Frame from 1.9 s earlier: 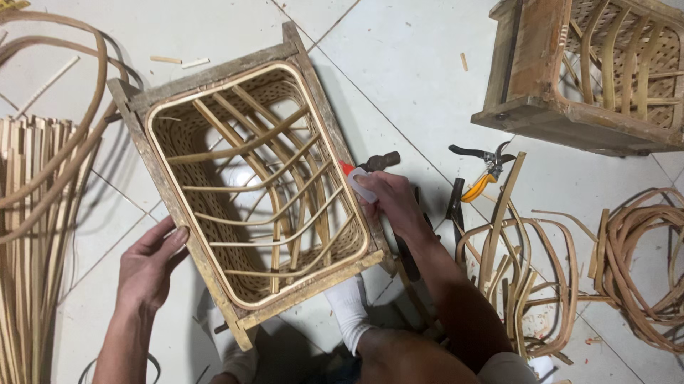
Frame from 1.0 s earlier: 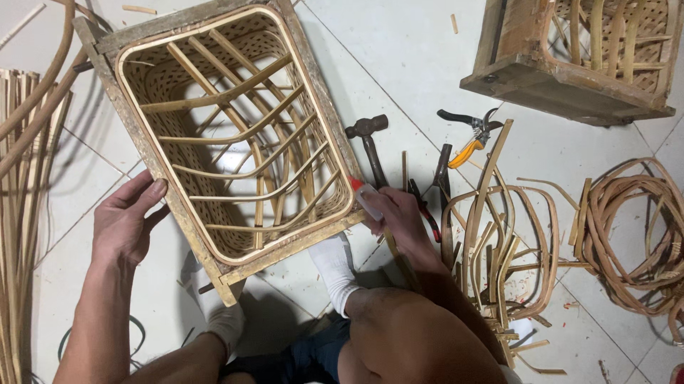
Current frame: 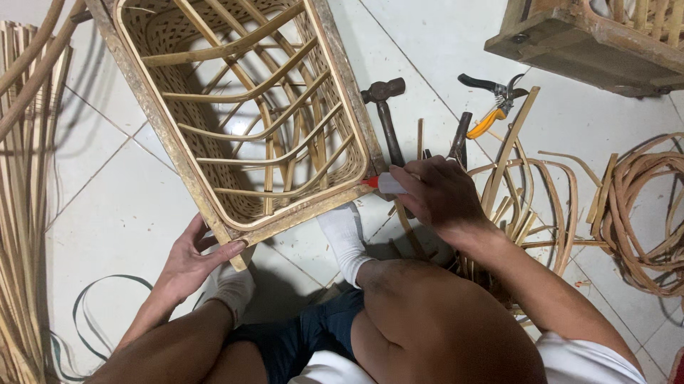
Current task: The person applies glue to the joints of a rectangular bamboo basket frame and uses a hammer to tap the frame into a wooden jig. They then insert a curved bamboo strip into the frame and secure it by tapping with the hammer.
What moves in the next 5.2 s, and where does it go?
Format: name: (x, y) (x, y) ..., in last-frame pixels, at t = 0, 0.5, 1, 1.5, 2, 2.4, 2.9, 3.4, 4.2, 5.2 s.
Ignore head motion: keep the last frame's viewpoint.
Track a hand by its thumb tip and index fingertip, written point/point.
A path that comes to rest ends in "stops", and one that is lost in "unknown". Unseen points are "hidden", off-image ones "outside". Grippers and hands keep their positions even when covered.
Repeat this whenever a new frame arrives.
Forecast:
bamboo basket in wooden jig: (244, 101) (246, 105) (246, 111) (254, 114) (261, 110) (256, 109) (261, 107) (260, 99) (259, 100) (253, 98)
small glue bottle with red tip: (388, 183) (385, 187) (366, 196) (343, 206) (324, 211) (298, 214) (244, 191) (207, 195) (153, 99) (95, 6)
left hand: (240, 248)/(219, 206) (241, 250)/(222, 207) (243, 254)/(224, 211) (247, 254)/(224, 211) (248, 254)/(221, 210) (245, 254)/(222, 207) (245, 250)/(217, 209) (235, 236)/(222, 205) (232, 229)/(216, 200) (227, 226)/(209, 198)
right hand: (401, 201)/(396, 170) (402, 201)/(392, 175) (388, 209)/(371, 185) (365, 215)/(348, 195) (346, 223)/(328, 199) (320, 219)/(302, 201) (265, 178)/(237, 172) (226, 177)/(187, 177) (160, 66)/(127, 76) outside

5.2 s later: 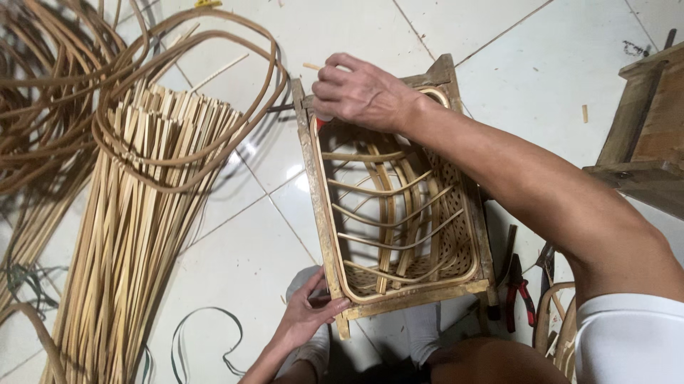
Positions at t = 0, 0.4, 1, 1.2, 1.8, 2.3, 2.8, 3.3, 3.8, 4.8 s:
bamboo basket in wooden jig: (393, 194) (393, 203) (392, 201) (389, 206) (373, 214) (365, 214) (359, 211) (348, 210) (349, 209) (394, 192)
small glue bottle with red tip: (322, 117) (377, 106) (369, 102) (387, 103) (430, 103) (458, 108) (477, 171) (476, 183) (476, 212) (490, 273)
left hand: (345, 301)/(325, 264) (343, 304)/(323, 268) (340, 304)/(320, 269) (339, 306)/(321, 271) (327, 313)/(313, 281) (320, 312)/(308, 281) (317, 313)/(306, 280) (308, 313)/(296, 285) (307, 314)/(296, 287) (361, 327)/(366, 292)
right hand: (332, 97)/(322, 95) (383, 118)/(382, 92) (382, 114)/(378, 91) (397, 114)/(394, 93) (440, 117)/(438, 94) (470, 116)/(466, 101) (479, 170)/(461, 177) (475, 183)/(462, 194) (473, 210)/(461, 218) (484, 268)/(473, 279)

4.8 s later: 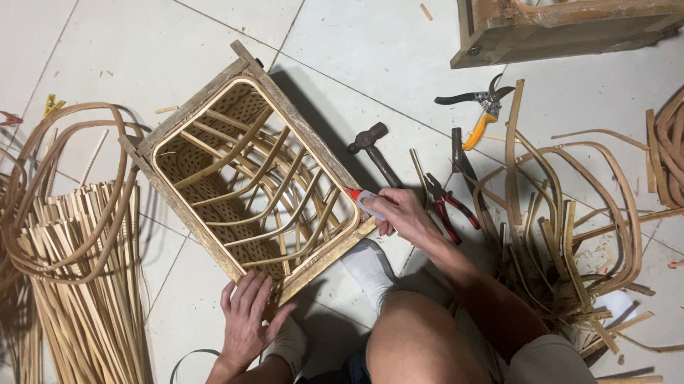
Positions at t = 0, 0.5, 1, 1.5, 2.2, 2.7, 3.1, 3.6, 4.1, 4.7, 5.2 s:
bamboo basket in wooden jig: (254, 179) (253, 173) (240, 184) (238, 178) (207, 192) (229, 172) (225, 155) (247, 179) (226, 162) (233, 166) (229, 188)
small glue bottle with red tip: (368, 203) (406, 168) (396, 101) (388, 93) stops
ball-peen hammer: (381, 162) (381, 162) (381, 162) (393, 174) (285, 101) (136, 130) (186, 211) (363, 236) (413, 240) (418, 245) (401, 256)
left hand: (292, 308)/(267, 278) (280, 296)/(258, 276) (233, 303)/(192, 288) (221, 289)/(211, 275) (245, 308)/(185, 262) (247, 283)/(192, 255) (246, 278)/(190, 248) (240, 297)/(218, 269) (252, 283)/(184, 271) (237, 287)/(171, 264) (196, 280)/(167, 268)
right hand: (368, 200)/(373, 213) (405, 184)/(401, 182) (389, 107)/(400, 93) (380, 186)/(392, 167) (274, 128)/(271, 122) (124, 143)/(140, 143) (175, 221)/(181, 215) (374, 257)/(364, 238) (441, 276)/(441, 260) (423, 268)/(420, 256) (321, 214)/(317, 188)

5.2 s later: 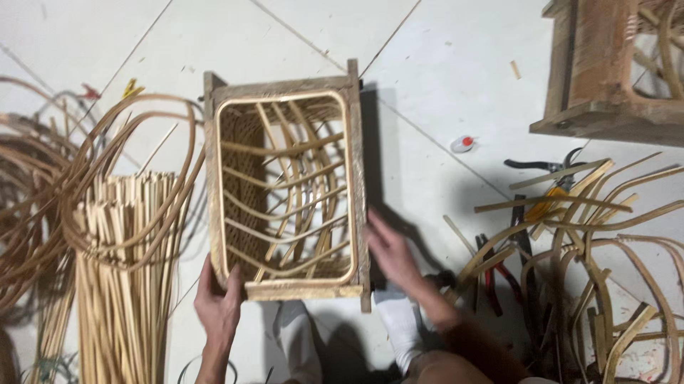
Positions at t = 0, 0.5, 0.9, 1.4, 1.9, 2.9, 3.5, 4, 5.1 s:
bamboo basket in wooden jig: (286, 190) (287, 196) (292, 205) (300, 203) (302, 207) (298, 191) (282, 177) (285, 182) (278, 175)
small glue bottle with red tip: (463, 144) (463, 144) (459, 144) (330, 75) (311, 74) (292, 73) (352, 146) (355, 151) (352, 204)
left hand: (237, 269)/(214, 251) (235, 267)/(223, 246) (239, 272)/(219, 253) (238, 271)/(215, 257) (241, 275)/(218, 262) (238, 260)/(215, 248) (217, 252)/(203, 242) stops
right hand: (368, 235)/(368, 209) (441, 198)/(462, 186) (445, 151)/(454, 152) (349, 97)/(345, 70) (335, 93)/(331, 73) (318, 88)/(311, 67) (368, 153)/(360, 162) (365, 149)/(363, 160) (361, 204)/(361, 212)

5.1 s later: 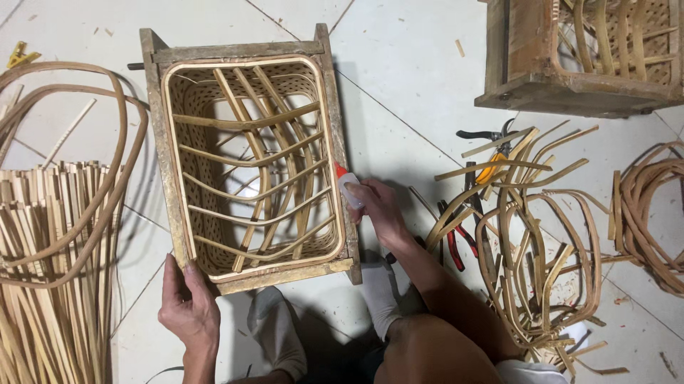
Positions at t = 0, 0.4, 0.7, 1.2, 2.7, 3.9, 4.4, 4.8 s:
bamboo basket in wooden jig: (252, 165) (254, 158) (258, 160) (259, 169) (244, 176) (221, 162) (215, 151) (218, 143)
small glue bottle with red tip: (349, 188) (362, 225) (359, 235) (366, 256) (324, 267) (188, 207) (157, 177) (149, 108)
left hand: (191, 265)/(167, 255) (194, 262)/(172, 250) (196, 263)/(174, 251) (247, 290)/(211, 257) (192, 275)/(176, 255) (189, 269)/(171, 247) (186, 268)/(169, 247) (183, 265)/(166, 244)
right hand: (353, 187)/(351, 194) (367, 227)/(363, 233) (364, 237)/(358, 244) (370, 272)/(368, 244) (337, 281)/(327, 257) (220, 182)/(188, 182) (186, 157)/(170, 157) (176, 78)/(149, 83)

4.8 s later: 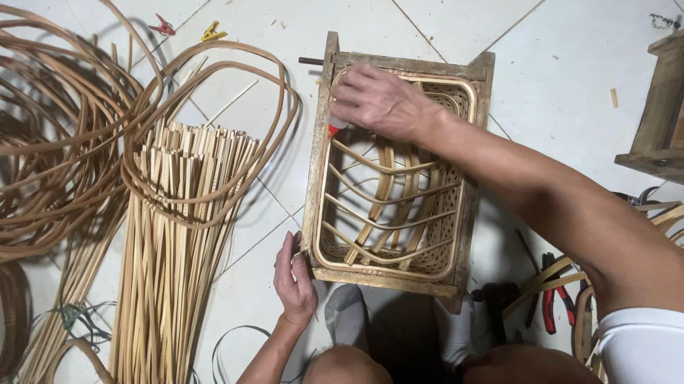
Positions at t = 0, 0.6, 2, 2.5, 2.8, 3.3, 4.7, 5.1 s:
bamboo basket in wooden jig: (395, 176) (398, 189) (479, 92) outside stops
small glue bottle with red tip: (337, 124) (544, 152) (595, 230) stops
bamboo basket in wooden jig: (656, 117) (656, 117) (656, 117) (656, 117) outside outside outside (555, 173)
left hand: (298, 257)/(290, 233) (281, 259)/(273, 237) (345, 184)/(326, 172) (375, 147)/(368, 113) (354, 233)/(340, 211) (402, 174)/(385, 151) (526, 118)/(578, 81) (432, 217)/(445, 194)
right hand: (357, 102)/(335, 100) (519, 163)/(529, 154) (482, 216)/(492, 195) (655, 104)/outside outside outside (525, 168)/(550, 154) (467, 254)/(483, 232)

